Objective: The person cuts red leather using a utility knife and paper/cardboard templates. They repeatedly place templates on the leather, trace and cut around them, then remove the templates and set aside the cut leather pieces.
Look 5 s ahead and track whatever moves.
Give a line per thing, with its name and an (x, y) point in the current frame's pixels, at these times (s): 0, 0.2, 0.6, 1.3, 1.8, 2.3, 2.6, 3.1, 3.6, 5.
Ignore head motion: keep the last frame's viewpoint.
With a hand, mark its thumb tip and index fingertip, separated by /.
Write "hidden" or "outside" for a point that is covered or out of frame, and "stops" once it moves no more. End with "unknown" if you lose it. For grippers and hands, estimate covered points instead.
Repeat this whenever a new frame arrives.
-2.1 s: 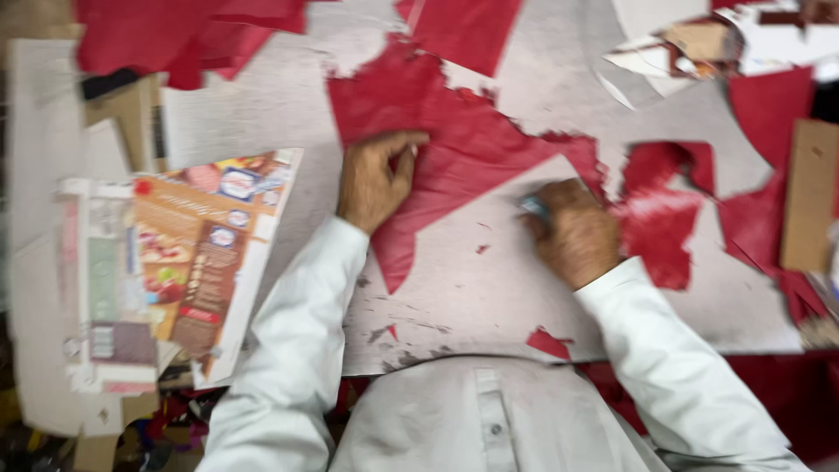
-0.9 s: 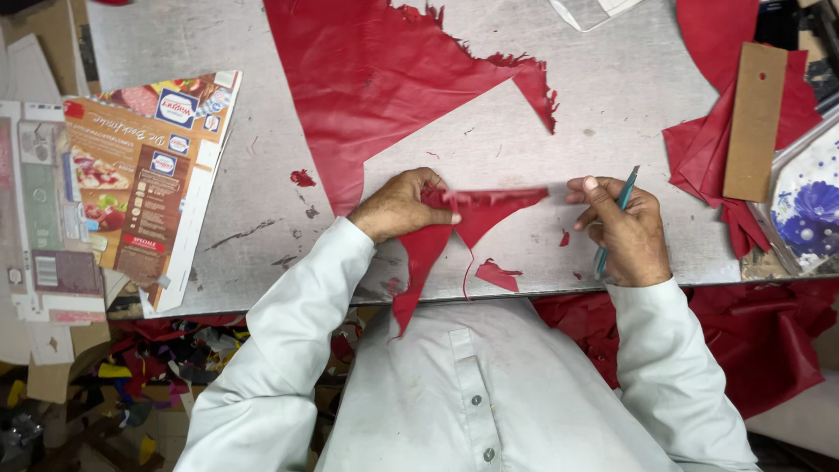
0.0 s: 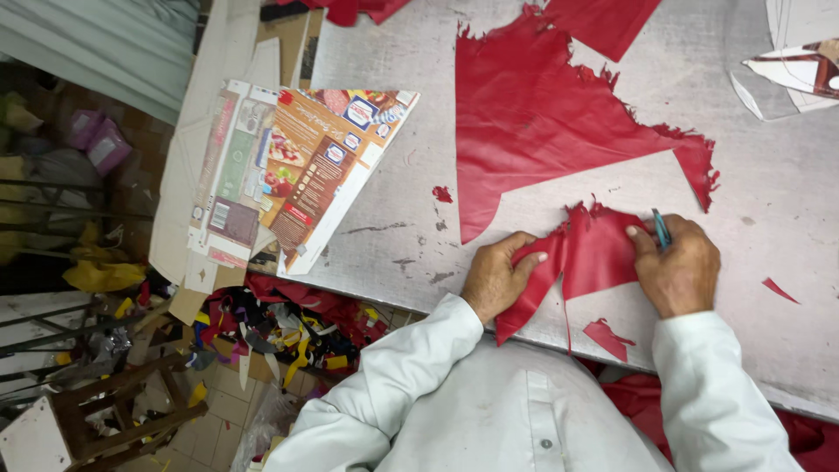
teal utility knife: (661, 231) (686, 266) (706, 263) (603, 323) (690, 449) (577, 285) (636, 356) outside (719, 257) hidden
ragged triangular red leather piece: (544, 118) (544, 118) (544, 118) (544, 118) (537, 117) (549, 163) (539, 339) (610, 110) (557, 194) (558, 183)
narrow ragged red leather offcut: (583, 256) (588, 266) (603, 243) (591, 297) (658, 435) hidden hidden hidden hidden hidden
red leather panel with white paper template: (603, 20) (603, 20) (603, 20) (603, 20) (603, 20) (603, 20) (603, 20) hidden hidden outside
left hand: (545, 256)/(538, 240) (532, 249)/(521, 245) (539, 223)/(534, 188) (564, 316)/(574, 312) (482, 233)/(472, 201) (513, 278)/(515, 268) (458, 257)/(483, 249) (503, 126)/(490, 79) (482, 214)/(469, 208) (465, 243)/(465, 225)
right hand: (634, 231)/(652, 227) (666, 248)/(671, 262) (682, 255)/(688, 261) (577, 337)/(608, 281) outside/(685, 431) (551, 264)/(561, 239) (587, 382)/(573, 322) (758, 203)/(776, 133) (671, 250)/(694, 240) (589, 16)/outside

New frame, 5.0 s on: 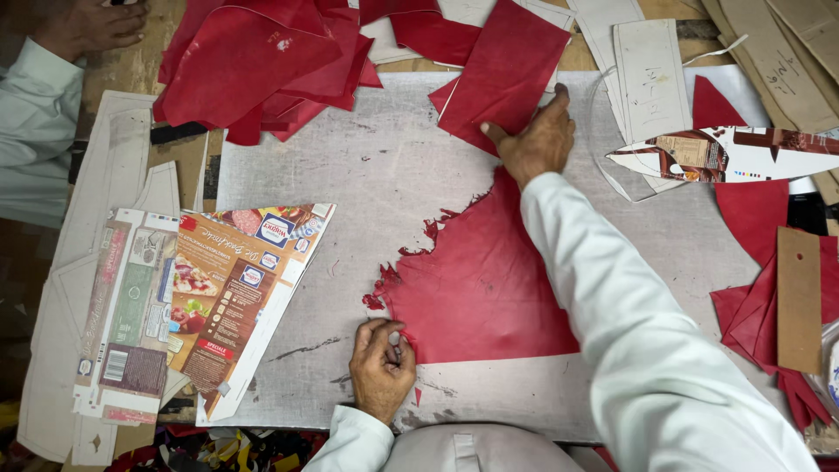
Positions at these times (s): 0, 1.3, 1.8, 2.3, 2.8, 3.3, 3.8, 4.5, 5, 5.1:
teal utility knife: hidden (642, 317) (642, 317) (642, 317) (642, 317) (642, 317) (642, 317) (620, 301) (573, 336) (546, 349)
brown rectangular cardboard template with hole: (798, 299) (798, 299) (798, 299) (798, 299) (799, 285) (495, 338) (487, 331) stops
red leather panel with white paper template: (505, 76) (356, 250) (323, 209) (303, 159) stops
long red leather strip: (433, 34) (402, 88) (327, 171) (329, 199) (312, 206) stops
left hand: (403, 341)/(401, 324) (304, 263)/(315, 242) (301, 197)/(302, 176) (280, 202)/(263, 188) (418, 372)/(416, 354) (437, 368)/(417, 323) (438, 361)/(430, 344) (498, 401)/(483, 355) (524, 449)/(496, 348) (525, 449)/(499, 349)
right hand: (478, 127)/(564, 71) (406, 186)/(391, 168) (580, 250)/(569, 227) (823, 177)/outside (754, 319)/(789, 304) (530, 368)/(512, 332) (545, 350)/(549, 335) (614, 325)/(631, 304) (581, 337)/(589, 335) (545, 351)/(553, 341)

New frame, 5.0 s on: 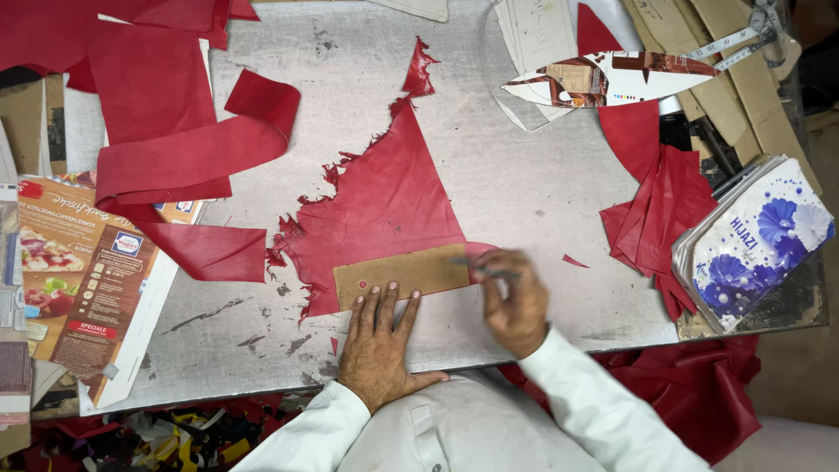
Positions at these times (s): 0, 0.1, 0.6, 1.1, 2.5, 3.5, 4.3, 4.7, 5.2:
teal utility knife: (478, 265) (456, 281) (403, 238) (350, 184) (470, 255) (548, 298) (400, 109) (459, 186) (527, 260)
ragged triangular red leather piece: (378, 210) (378, 210) (378, 210) (378, 210) (378, 210) (378, 210) (380, 213) (366, 233) (429, 218)
brown rectangular cardboard template with hole: (401, 275) (400, 277) (393, 279) (403, 274) (399, 271) (520, 288) (620, 231) stops
small red leather rectangle: hidden hidden hidden hidden hidden (522, 281) (628, 227) stops
left hand: (447, 381)/(414, 291) (448, 380)/(417, 291) (461, 376)/(428, 295) (462, 376)/(430, 294) (435, 293)/(436, 255) (484, 281)/(477, 270) (314, 264)/(274, 241) (296, 256)/(301, 239) (388, 123)/(403, 105)
right hand: (487, 264)/(491, 259) (456, 283)/(461, 272) (400, 277)/(365, 282) (351, 251)/(324, 254) (470, 258)/(468, 241) (515, 294)/(520, 283) (368, 142)/(378, 109) (442, 204)/(458, 199) (493, 264)/(501, 269)

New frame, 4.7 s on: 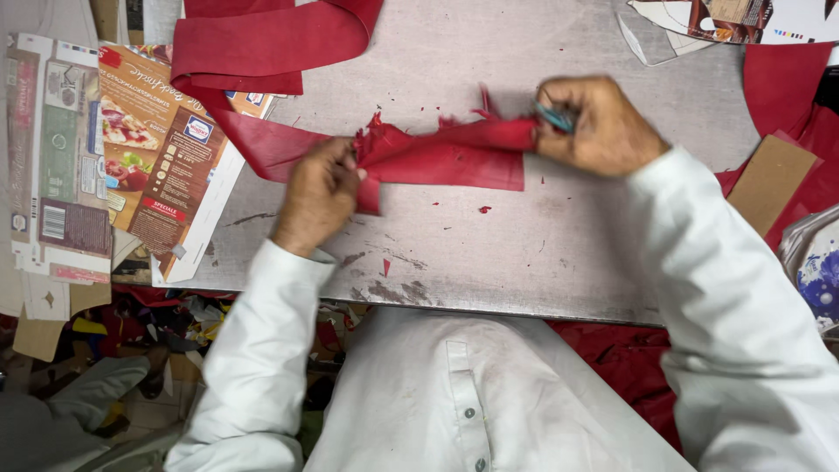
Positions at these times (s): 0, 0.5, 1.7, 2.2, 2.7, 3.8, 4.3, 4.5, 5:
teal utility knife: (553, 118) (605, 216) (531, 246) (558, 254) (575, 250) (595, 221) (562, 283) (599, 287) (547, 75)
ragged triangular red leather piece: (443, 155) (510, 150) (523, 121) stops
brown rectangular cardboard template with hole: (770, 186) (770, 186) (505, 202) (513, 196) (509, 197) (511, 196) (508, 199) (508, 201) (486, 259)
left hand: (361, 170)/(368, 152) (485, 30)/(509, 7) (437, 230)/(412, 168) (435, 212)/(435, 197) (440, 213)/(440, 197) (506, 222)/(514, 197) (504, 216)/(520, 194) (509, 224)/(517, 183) (486, 259)/(510, 245)
right hand: (529, 137)/(550, 133) (564, 214)/(571, 221) (533, 256)/(523, 214) (554, 243)/(561, 229) (568, 238)/(581, 232) (589, 232)/(601, 214) (558, 277)/(564, 257) (583, 290)/(598, 268) (528, 92)/(537, 77)

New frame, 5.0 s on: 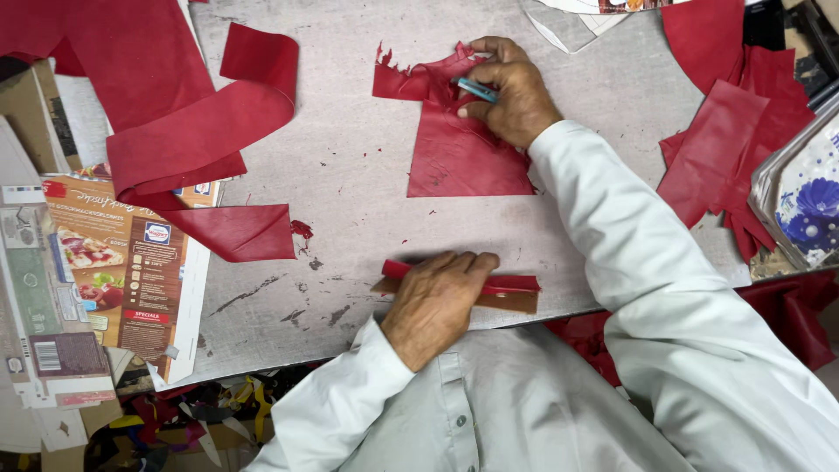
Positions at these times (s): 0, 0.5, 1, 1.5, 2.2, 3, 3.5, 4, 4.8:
teal utility knife: (476, 89) (598, 374) (685, 284) (699, 193) (718, 66) stops
ragged triangular red leather piece: (459, 138) (581, 350) hidden hidden hidden hidden hidden hidden hidden
brown rectangular cardboard template with hole: (459, 292) (458, 258) (638, 259) (679, 209) (742, 132) stops
long red leather strip: (203, 131) (203, 131) (203, 131) (203, 129) (241, 98) hidden hidden (236, 115) (236, 115)
small red leather rectangle: (465, 278) (467, 227) (653, 250) (686, 207) (737, 143) stops
large red leather hide: (780, 321) (780, 321) (780, 321) (780, 321) (780, 321) (833, 309) (791, 353) outside outside
left hand: (464, 285)/(484, 265) (454, 264)/(456, 240) (546, 265)/(548, 235) (183, 204)/(87, 213) (206, 86)/(55, 46) (487, 268)/(468, 199) (527, 285)/(519, 215) (516, 402)/(525, 393) outside
right hand: (463, 109)/(466, 94) (600, 388)/(588, 372) (644, 268)/(658, 253) (566, 82)/(588, 48) (455, 282)/(461, 225) outside (576, 359)/(585, 358) outside outside/(389, 431)

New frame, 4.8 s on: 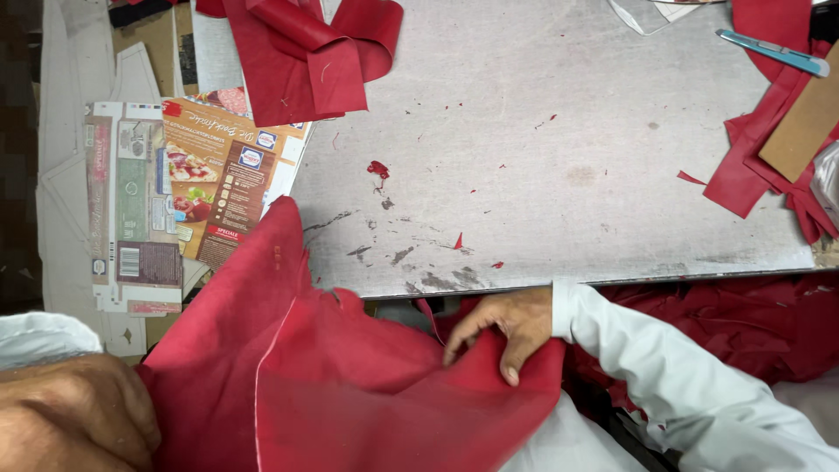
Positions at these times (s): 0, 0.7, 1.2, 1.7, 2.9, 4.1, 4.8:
large red leather hide: hidden (438, 154) (453, 158) (452, 177) (504, 163) (613, 169) (607, 179)
left hand: outside/(201, 451) (170, 118)/(130, 52) (272, 259)/(237, 260) (157, 330)/(148, 319) (212, 251)/(190, 257) (328, 331)/(319, 331) (473, 136)/(459, 114)
right hand: (517, 397)/(445, 364) (708, 115)/(743, 86) (607, 231)/(641, 205) (575, 333)/(568, 322) (704, 207)/(704, 192) (668, 205)/(726, 182) (653, 133)/(699, 118)

